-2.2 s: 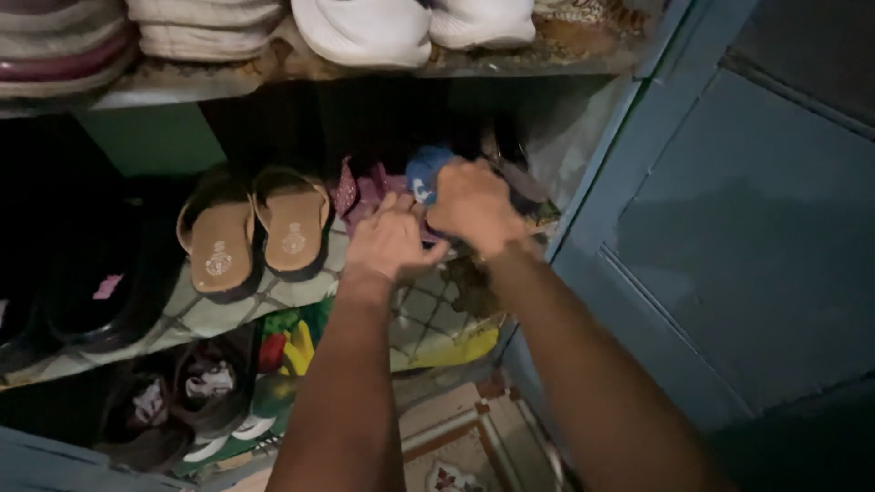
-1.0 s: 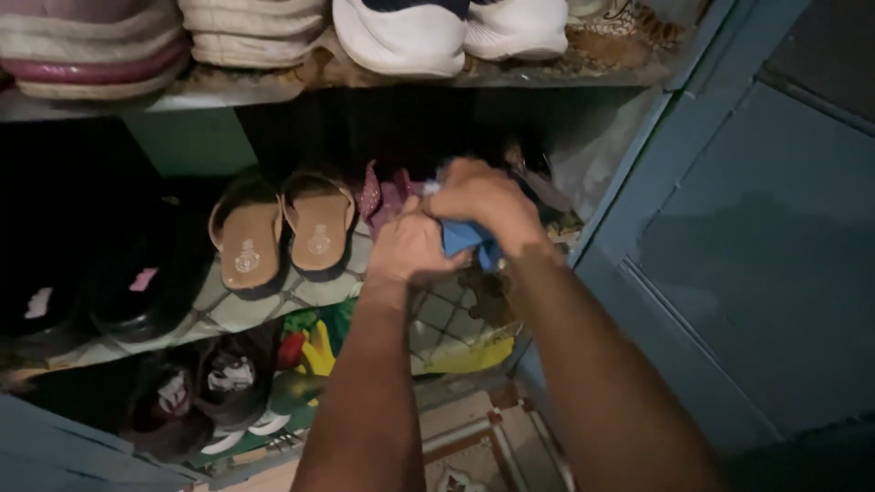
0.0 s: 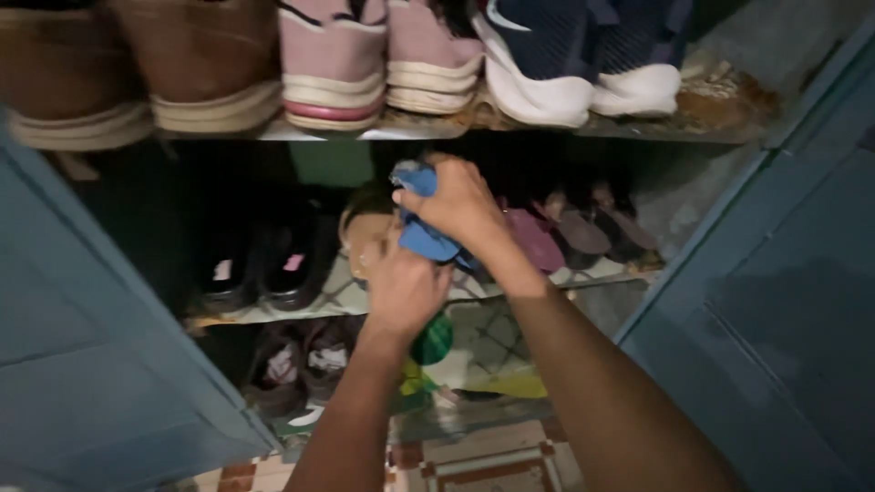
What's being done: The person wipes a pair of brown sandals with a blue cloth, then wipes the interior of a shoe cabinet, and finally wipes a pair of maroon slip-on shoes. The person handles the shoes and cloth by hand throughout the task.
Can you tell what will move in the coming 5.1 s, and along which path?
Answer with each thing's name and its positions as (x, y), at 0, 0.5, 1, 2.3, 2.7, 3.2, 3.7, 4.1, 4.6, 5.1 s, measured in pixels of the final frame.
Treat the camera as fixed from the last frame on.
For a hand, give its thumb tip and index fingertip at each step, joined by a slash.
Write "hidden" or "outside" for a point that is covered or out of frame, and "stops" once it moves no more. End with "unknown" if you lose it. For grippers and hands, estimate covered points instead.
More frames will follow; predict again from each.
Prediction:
blue cloth: (427, 225) (379, 275) (294, 263) (324, 257) (347, 248) (345, 258) (443, 227) (485, 231) (483, 244) (507, 246)
left hand: (450, 272)/(434, 250) (375, 304)/(330, 244) (313, 290)/(259, 256) (312, 286)/(264, 252) (314, 279)/(268, 254) (306, 281)/(261, 251) (404, 249)/(375, 216) (449, 247)/(423, 229) (459, 254)/(423, 229) (463, 257)/(424, 227)
right hand: (397, 202)/(418, 175) (345, 248)/(359, 223) (255, 230)/(274, 210) (336, 254)/(352, 226) (350, 247)/(392, 210) (356, 259)/(376, 217) (468, 209)/(482, 183) (494, 242)/(518, 203) (502, 236)/(519, 216) (510, 253)/(528, 220)

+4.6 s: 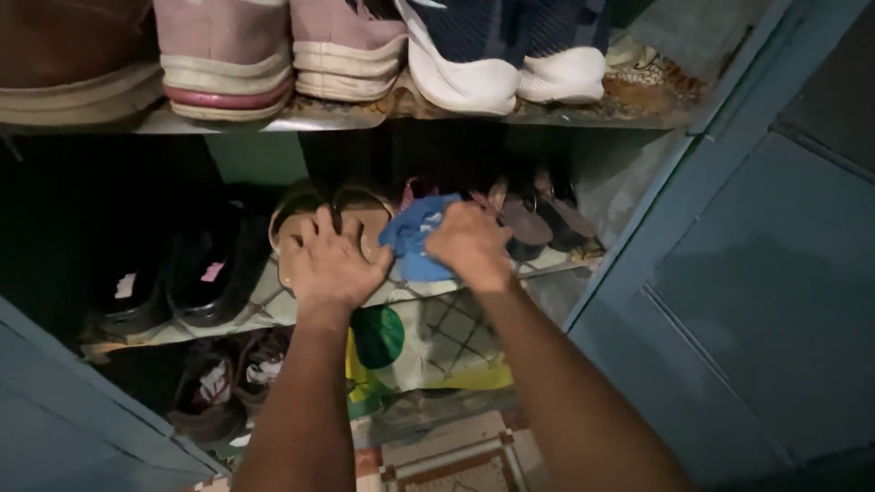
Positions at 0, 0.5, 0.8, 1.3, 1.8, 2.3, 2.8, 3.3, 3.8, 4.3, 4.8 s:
blue cloth: (420, 238) (445, 238) (457, 235) (334, 213) outside outside outside outside outside (543, 67) (500, 243)
left hand: (392, 252)/(353, 227) (396, 254)/(354, 224) (393, 258)/(352, 229) (296, 223)/(272, 191) unknown
right hand: (439, 228)/(456, 205) (449, 246)/(466, 209) (465, 226)/(481, 198) (357, 215)/(352, 154) outside outside outside outside outside (540, 56)/outside (508, 153)/(504, 120)

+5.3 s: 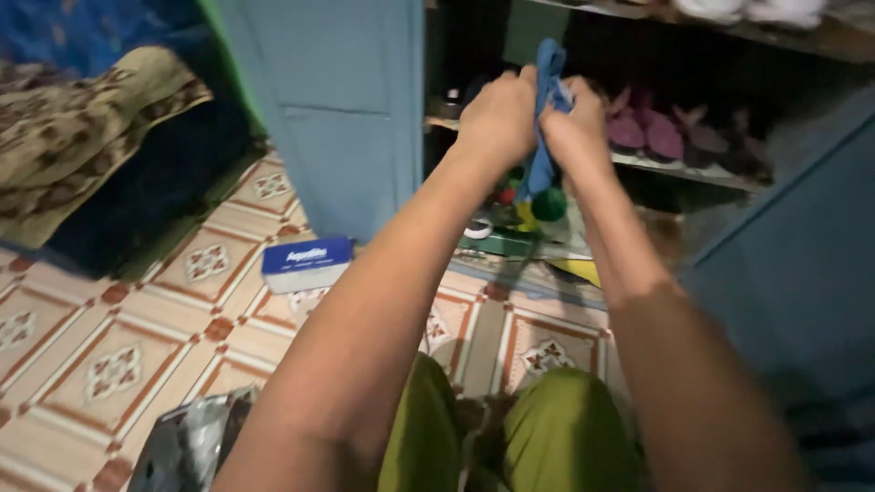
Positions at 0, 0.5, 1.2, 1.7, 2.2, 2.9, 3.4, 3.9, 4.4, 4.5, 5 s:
blue cloth: (547, 116) (383, 225) (373, 313) (373, 319) (380, 318) (347, 311) (380, 329) (350, 315) (343, 328) (354, 318) (354, 310)
maroon flip-flop with cream sole: (286, 343) (286, 343) (286, 343) (286, 343) (286, 343) (343, 331) (363, 329) (315, 330) (321, 332) (320, 331) (325, 336)
maroon flip-flop with cream sole: hidden (390, 333) (390, 333) (390, 333) (390, 333) (390, 333) (389, 311) (349, 291) (353, 294) (353, 294) (351, 302)
left hand: (531, 115)/(527, 85) (368, 225)/(365, 204) (349, 298)/(351, 289) (349, 313)/(350, 305) (298, 335)/(283, 316) (324, 327)/(314, 313) (350, 328)/(341, 322) (333, 329)/(323, 325) (337, 332)/(318, 320) (341, 329)/(319, 320) (339, 319)/(338, 322)
right hand: (540, 94)/(544, 93) (377, 214)/(379, 211) (369, 296)/(369, 293) (372, 309)/(373, 298) (379, 311)/(384, 306) (351, 308)/(357, 306) (379, 319)/(378, 325) (356, 306)/(353, 316) (341, 324)/(348, 321) (356, 315)/(364, 315) (363, 299)/(375, 296)

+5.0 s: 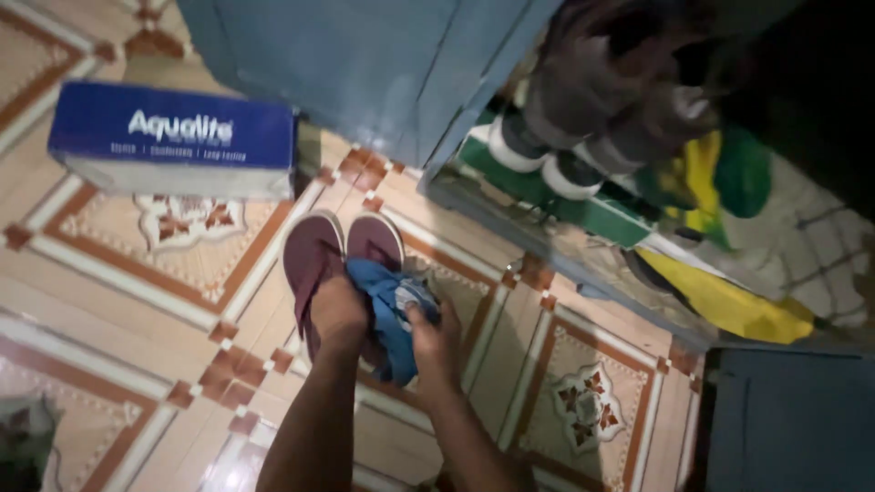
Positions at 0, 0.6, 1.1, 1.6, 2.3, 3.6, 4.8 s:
blue cloth: (392, 312) outside outside hidden (765, 248) outside hidden
maroon flip-flop with cream sole: (317, 284) (549, 212) (627, 211) (646, 175) (527, 139) (582, 193) (481, 114)
maroon flip-flop with cream sole: (376, 267) (668, 281) (785, 351) (785, 364) (767, 164) (767, 357) (817, 107)
left hand: (351, 287)/(348, 289) (616, 247)/(609, 241) (752, 286)/(763, 252) (800, 330)/(820, 260) (644, 211)/(632, 190) (709, 326)/(716, 267) (598, 198)/(595, 192)
right hand: (414, 303)/(430, 287) outside outside unknown

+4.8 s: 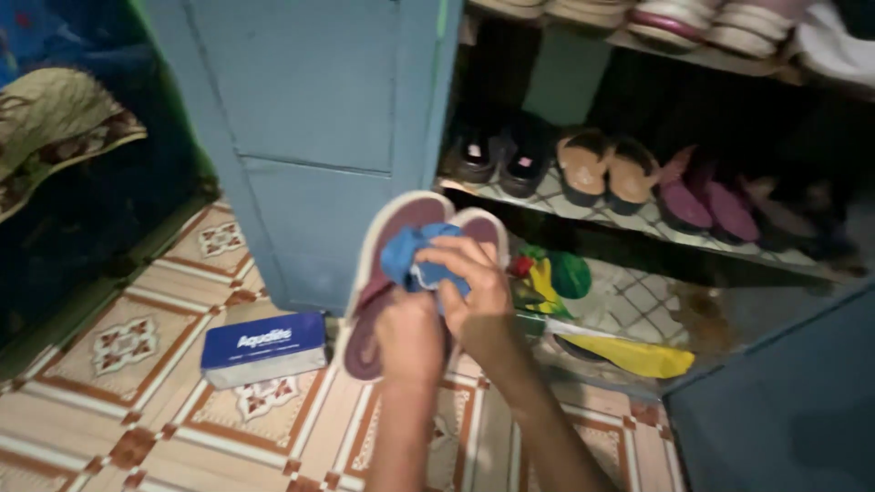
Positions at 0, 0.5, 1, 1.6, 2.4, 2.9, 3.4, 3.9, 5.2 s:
blue cloth: (421, 260) (448, 263) (425, 273) (421, 319) (439, 261) (474, 234) (452, 212) (474, 241) (361, 265)
maroon flip-flop with cream sole: (390, 283) (349, 255) (325, 253) (300, 269) (335, 251) (361, 242) (370, 254) (375, 262) (204, 198)
maroon flip-flop with cream sole: (476, 253) (412, 230) (371, 226) (360, 237) (377, 246) (423, 261) (431, 302) (435, 295) (300, 200)
left hand: (422, 302)/(422, 300) (397, 278)/(382, 270) (368, 279)/(358, 277) (349, 267)/(339, 274) (368, 282)/(359, 270) (390, 275)/(378, 259) (399, 281)/(402, 257) (393, 291)/(410, 262) (283, 239)/(275, 223)
right hand: (450, 279)/(425, 254) (462, 302)/(466, 268) (450, 305)/(450, 270) (448, 347)/(435, 312) (436, 299)/(442, 250) (474, 249)/(499, 214) (473, 248)/(464, 194) (498, 246)/(475, 207) (371, 303)/(379, 253)

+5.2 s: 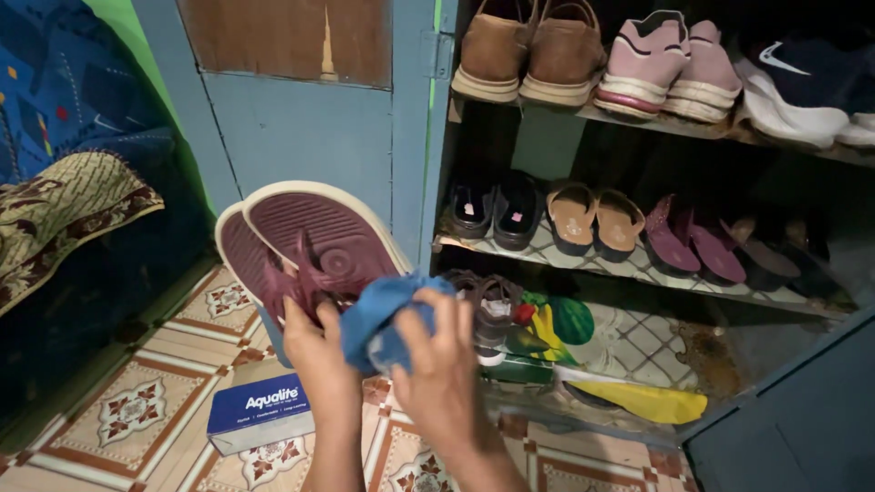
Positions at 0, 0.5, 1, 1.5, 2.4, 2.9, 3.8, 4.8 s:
blue cloth: (391, 321) (422, 384) (408, 286) (462, 276) (470, 302) (572, 251) (377, 321) (442, 294)
maroon flip-flop with cream sole: (254, 271) (308, 270) (357, 288) (382, 310) (362, 320) (350, 329) (359, 322) (345, 323)
maroon flip-flop with cream sole: (335, 267) (390, 282) (451, 279) (468, 331) (420, 315) (416, 315) (431, 294) (409, 313)
left hand: (321, 302)/(312, 288) (350, 308)/(340, 283) (410, 317)/(406, 295) (433, 331)/(439, 315) (385, 330)/(384, 313) (382, 335)/(373, 315) (397, 343)/(401, 349) (381, 327)/(367, 311)
right hand: (401, 355)/(407, 310) (420, 367)/(421, 330) (431, 325)/(408, 279) (513, 295)/(492, 252) (516, 281)/(496, 270) (551, 322)/(576, 300) (447, 344)/(430, 323) (487, 302)/(490, 260)

